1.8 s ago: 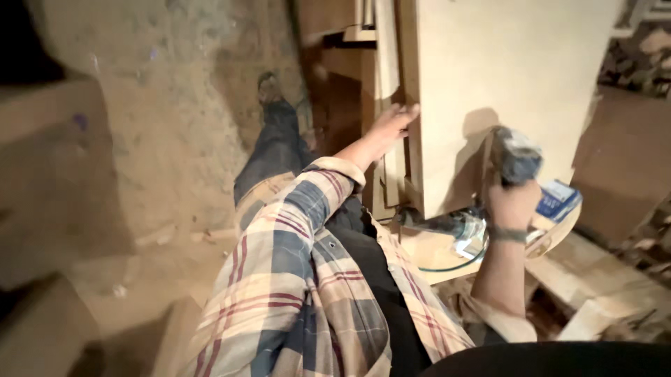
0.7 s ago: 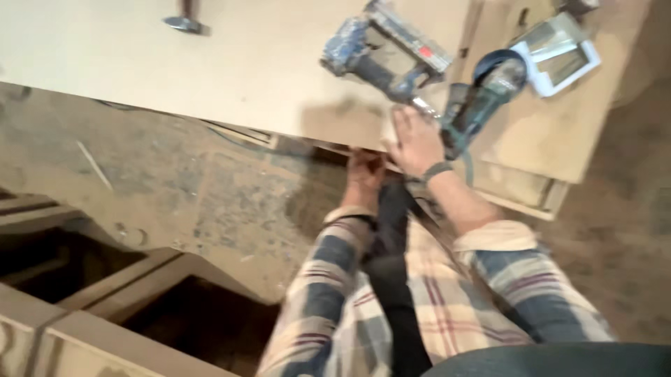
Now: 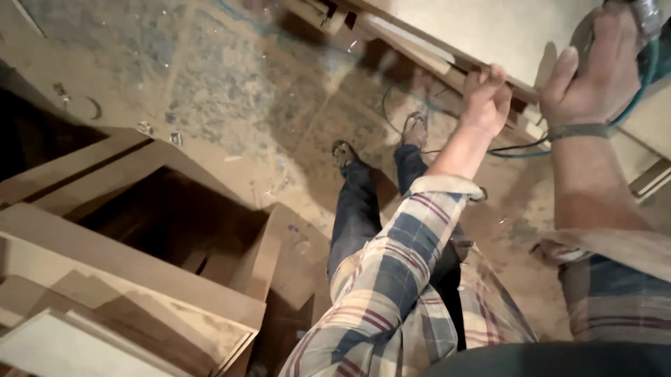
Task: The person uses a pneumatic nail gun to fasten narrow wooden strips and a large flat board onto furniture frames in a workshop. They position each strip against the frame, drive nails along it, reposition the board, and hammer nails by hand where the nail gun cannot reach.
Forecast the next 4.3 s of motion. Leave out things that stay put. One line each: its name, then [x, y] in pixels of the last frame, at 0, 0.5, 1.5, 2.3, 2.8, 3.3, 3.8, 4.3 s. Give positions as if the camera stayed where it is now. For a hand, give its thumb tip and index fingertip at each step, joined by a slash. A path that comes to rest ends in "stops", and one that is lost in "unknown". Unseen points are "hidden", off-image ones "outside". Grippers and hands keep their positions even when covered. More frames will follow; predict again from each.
blue pneumatic nail gun: [619, 21] [619, 21] [619, 21] [619, 21] [619, 21] [619, 21] outside [426, 155]
large pale flat board: [503, 31] outside outside outside outside outside outside outside
right hand: [567, 47]/[591, 11] [567, 41]/[597, 9] [546, 33]/[590, 11] [576, 87]/[572, 60] [558, 63]/[553, 65] [533, 125]/[515, 118] outside [372, 145]/[416, 119]

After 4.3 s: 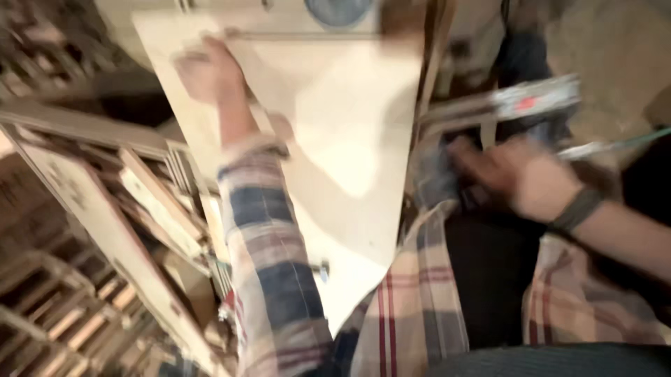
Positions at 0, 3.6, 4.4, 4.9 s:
blue pneumatic nail gun: [493, 141] [612, 164] [605, 102] [471, 127]
large pale flat board: [320, 183] hidden [328, 234] [337, 245]
right hand: [492, 175]/[461, 140] [617, 203]/[649, 187] [631, 136]/[667, 120] [486, 156]/[525, 155]

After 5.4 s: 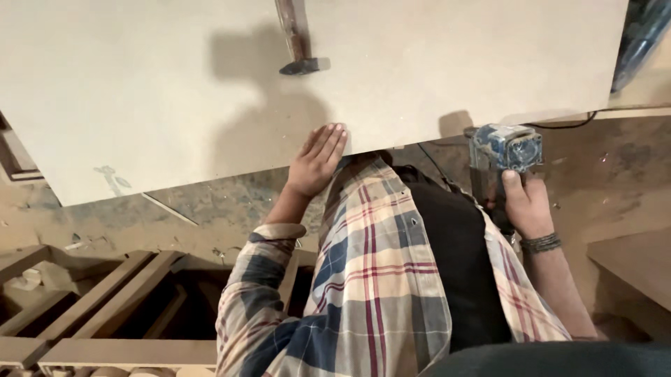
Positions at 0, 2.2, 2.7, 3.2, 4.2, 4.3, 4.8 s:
blue pneumatic nail gun: [503, 159] outside outside outside outside outside outside
large pale flat board: [304, 79] [377, 76] hidden hidden [338, 59] [325, 57] [270, 63]
left hand: [332, 153]/[340, 132] outside unknown
right hand: [509, 170]/[495, 185] outside outside outside outside outside outside

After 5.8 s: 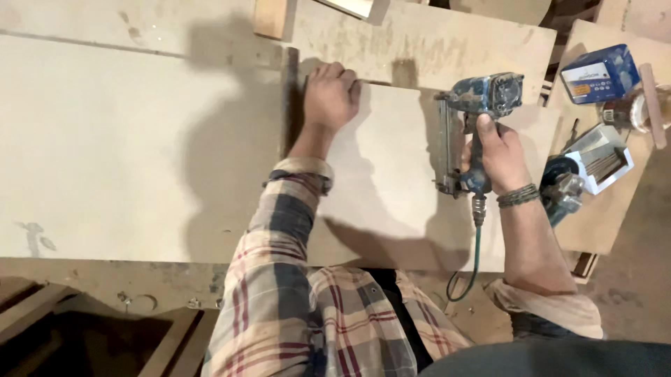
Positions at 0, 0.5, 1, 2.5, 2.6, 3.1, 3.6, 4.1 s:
blue pneumatic nail gun: [474, 124] [371, 112] [348, 109] [139, 71] [141, 76] [145, 96] [134, 89] [45, 70]
large pale flat board: [241, 162] [220, 161] [212, 161] [126, 159] [122, 158] [128, 161] [127, 159] [117, 154]
left hand: [357, 85]/[355, 84] [246, 92]/[239, 59] [156, 62]/[145, 50] outside outside outside outside/[4, 32] outside
right hand: [483, 116]/[467, 138] [389, 97]/[381, 122] [363, 92]/[357, 115] [163, 36]/[173, 75] [169, 47]/[176, 83] [168, 76]/[186, 111] [150, 65]/[174, 100] [68, 43]/[108, 94]

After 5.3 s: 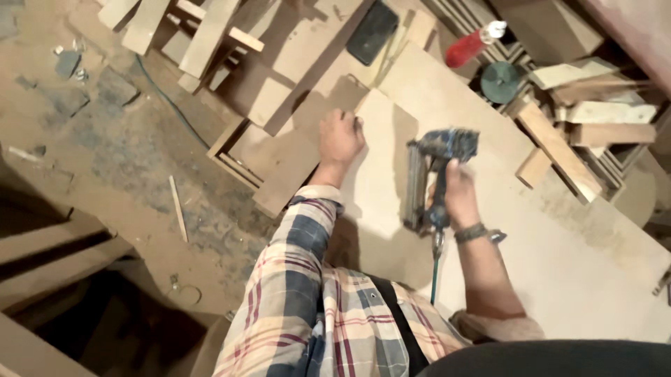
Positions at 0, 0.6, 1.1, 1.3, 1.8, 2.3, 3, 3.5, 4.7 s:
blue pneumatic nail gun: [438, 176] [534, 361] [594, 364] stops
large pale flat board: [461, 246] [476, 264] [498, 297] [504, 293] [503, 291] [490, 285] [453, 261] [460, 270] [461, 279]
wooden-handled hammer: [488, 237] [488, 237] [459, 252] [450, 243] outside outside [421, 376] outside outside
left hand: [359, 121]/[353, 122] [369, 148]/[368, 123] [456, 337]/[470, 301] [443, 328]/[465, 309] [460, 338]/[481, 329] [477, 323]/[502, 314] [536, 248]/[555, 219] [533, 250]/[553, 222] [539, 251]/[557, 224]
right hand: [454, 161]/[434, 178] [514, 368]/[518, 360] [492, 303]/[505, 292] [478, 292]/[479, 284] outside outside outside/[446, 375] outside/[445, 367] outside

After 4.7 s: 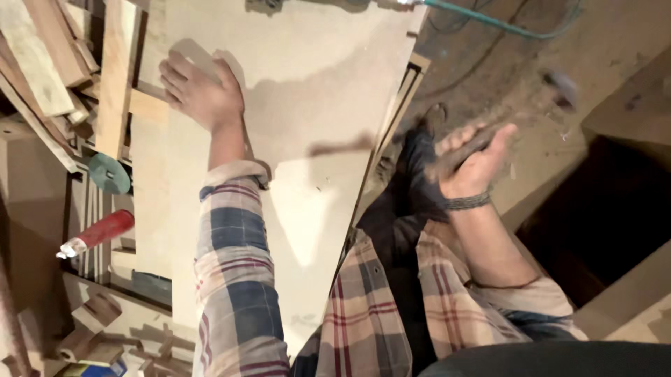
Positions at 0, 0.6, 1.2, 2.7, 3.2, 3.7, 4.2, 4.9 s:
large pale flat board: [304, 147] [309, 134] [303, 130] [257, 75] [302, 94] [302, 101] [301, 102] [297, 105]
wooden-handled hammer: [498, 126] [447, 131] [447, 104] outside outside outside [470, 23] outside
left hand: [218, 55]/[168, 50] [220, 51]/[168, 44] [225, 47]/[167, 42] outside [397, 54]/[359, 5] [398, 54]/[360, 11] [381, 51]/[363, 21] [381, 51]/[363, 21]
right hand: [472, 129]/[438, 148] [446, 123]/[418, 139] [451, 102]/[433, 129] outside outside outside [512, 23]/[503, 2] outside

